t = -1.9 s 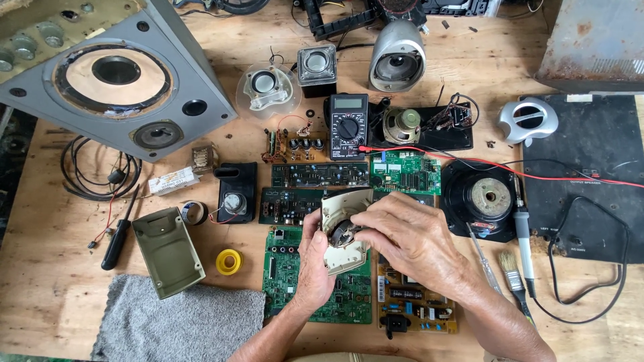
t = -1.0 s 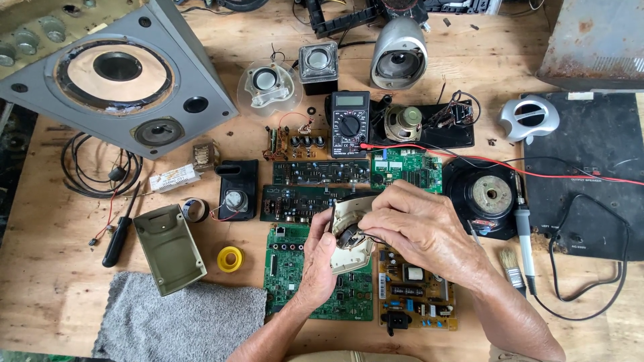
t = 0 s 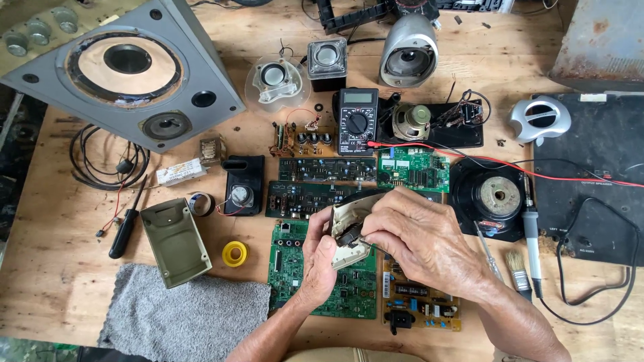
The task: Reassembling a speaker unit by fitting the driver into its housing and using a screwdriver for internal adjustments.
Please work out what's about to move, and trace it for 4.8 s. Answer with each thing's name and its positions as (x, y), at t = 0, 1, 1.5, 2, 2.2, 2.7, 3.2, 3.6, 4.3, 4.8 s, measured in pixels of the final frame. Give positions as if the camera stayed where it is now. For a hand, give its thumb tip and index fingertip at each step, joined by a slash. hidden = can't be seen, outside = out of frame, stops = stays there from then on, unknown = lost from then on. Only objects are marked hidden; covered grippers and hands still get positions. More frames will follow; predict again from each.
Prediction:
cream speaker front panel with driver: (351, 232) (349, 235) (350, 235) (352, 233) (354, 233) (348, 227) (344, 223) (339, 222) stops
left hand: (328, 241)/(339, 209) (324, 241)/(340, 210) (326, 241)/(338, 210) (330, 240)/(343, 212) (330, 238)/(344, 211) (324, 231)/(336, 207) (320, 228)/(326, 204) (317, 228)/(322, 204) stops
right hand: (367, 231)/(365, 233) (364, 228)/(369, 235) (359, 232)/(363, 237) (371, 233)/(370, 238) (368, 234)/(368, 237) (356, 223)/(360, 222) (366, 215)/(353, 208) (341, 230)/(352, 209) (341, 232)/(348, 206) (349, 222)/(354, 213)

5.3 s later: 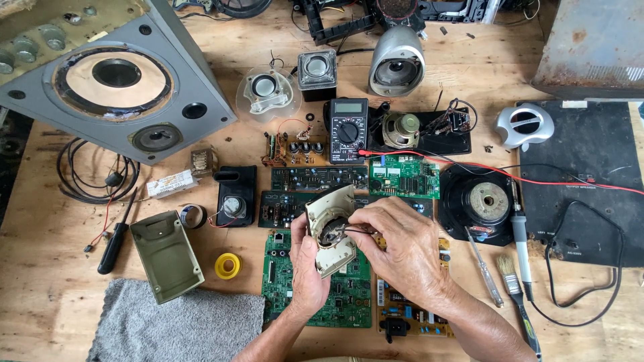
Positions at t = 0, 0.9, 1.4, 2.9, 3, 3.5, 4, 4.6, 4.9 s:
left hand: (308, 241)/(316, 215) (308, 239)/(316, 214) (308, 239)/(318, 215) (310, 238)/(317, 216) (311, 240)/(320, 217) (313, 242)/(325, 218) (311, 259)/(316, 226) (314, 265)/(317, 226) (311, 266)/(318, 227)
right hand: (346, 225)/(353, 223) (344, 225)/(352, 223) (348, 225)/(353, 222) (365, 221)/(363, 210) (354, 223)/(358, 217) (351, 230)/(355, 226) (353, 237)/(357, 229) (352, 244)/(361, 246) (349, 248)/(357, 248)

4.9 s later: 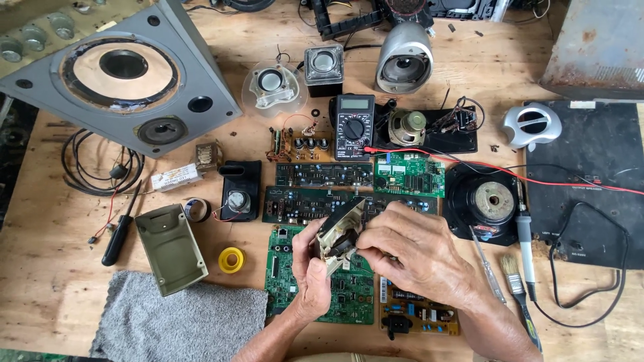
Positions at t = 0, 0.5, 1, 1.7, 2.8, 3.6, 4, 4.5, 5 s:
left hand: (316, 263)/(322, 224) (321, 257)/(320, 224) (324, 254)/(323, 223) (315, 244)/(318, 214) (315, 248)/(320, 218) (313, 238)/(317, 219) (319, 246)/(324, 217) stops
right hand: (354, 245)/(363, 246) (354, 250)/(361, 240) (355, 241)/(358, 237) (346, 232)/(353, 226) (355, 232)/(359, 232) (409, 228)/(400, 207) (509, 283)/(510, 266) (463, 297)/(471, 281) (485, 305)/(470, 280)

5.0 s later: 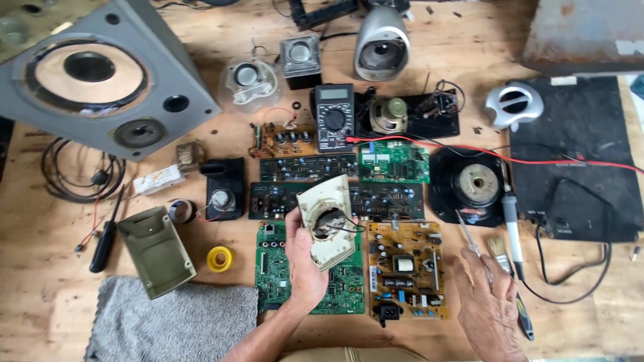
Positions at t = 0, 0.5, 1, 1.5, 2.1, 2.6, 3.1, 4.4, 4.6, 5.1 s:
cream speaker front panel with driver: (327, 221) (331, 225) (336, 228) (339, 226) (335, 222) (335, 223) (331, 221) (340, 223) stops
left hand: (305, 236)/(312, 210) (306, 236)/(315, 211) (314, 239)/(323, 210) (316, 238)/(320, 208) (314, 233)/(322, 205) (310, 234)/(321, 203) (307, 227)/(320, 202) (311, 219)/(330, 203) stops
right hand: (476, 284)/(460, 261) (447, 264)/(444, 249) (350, 239)/(355, 220) (357, 227)/(349, 221) (344, 232)/(345, 217) (351, 218)/(352, 209) (351, 217)/(350, 208) (347, 204)/(344, 200) (346, 223)/(345, 197) (349, 225)/(347, 186)

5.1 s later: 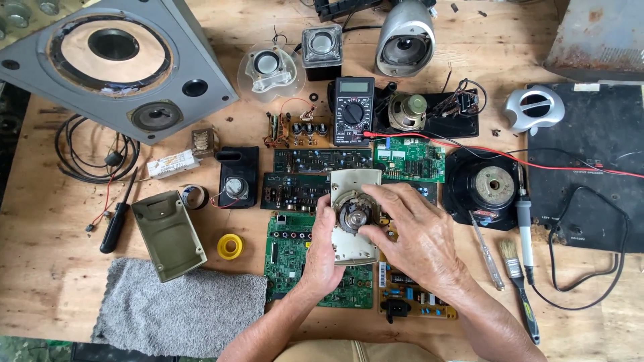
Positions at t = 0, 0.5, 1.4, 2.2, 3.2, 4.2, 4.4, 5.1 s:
cream speaker front panel with driver: (355, 216) (351, 214) (358, 224) (365, 231) (369, 234) (336, 239) (362, 221) (366, 231)
left hand: (325, 209)/(344, 196) (319, 209)/(338, 196) (331, 211)/(349, 203) (343, 224)/(360, 210) (355, 226)/(352, 218) (305, 214)/(339, 214) (306, 210)/(332, 206) (284, 202)/(323, 201)
right hand: (364, 222)/(365, 183) (382, 221)/(387, 200) (366, 185)/(359, 184) (371, 187)/(379, 180) (359, 299)/(385, 217) (355, 284)/(353, 229) (319, 270)/(299, 228) (224, 272)/(221, 275)

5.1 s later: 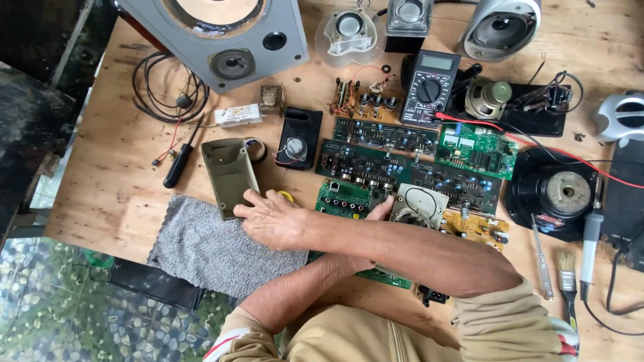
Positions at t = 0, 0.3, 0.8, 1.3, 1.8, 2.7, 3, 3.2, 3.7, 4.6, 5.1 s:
cream speaker front panel with driver: (416, 216) (415, 222) (402, 223) (446, 184) (455, 176) (472, 184) (463, 174) (464, 167) (451, 154) (442, 183) (463, 208)
black speaker housing shell with olive interior: (230, 177) (256, 174) (588, 191) outside (558, 220) (573, 201) (572, 182) (589, 175) (611, 158) (563, 188) (567, 226)
left hand: (338, 172)/(376, 179) (353, 184)/(399, 198) (378, 190)/(432, 211) (409, 151)/(469, 165) (413, 147)/(467, 145) (429, 155)/(477, 154) (413, 147)/(465, 141) (399, 133)/(464, 126) (381, 120)/(460, 107) (404, 127)/(480, 158) (432, 143)/(499, 175)
right hand: (267, 228)/(263, 230) (306, 236)/(293, 234) (581, 239)/(614, 225) outside outside/(615, 211) outside/(613, 200) outside/(616, 182) outside/(628, 177) outside outside/(619, 140) outside/(528, 145)

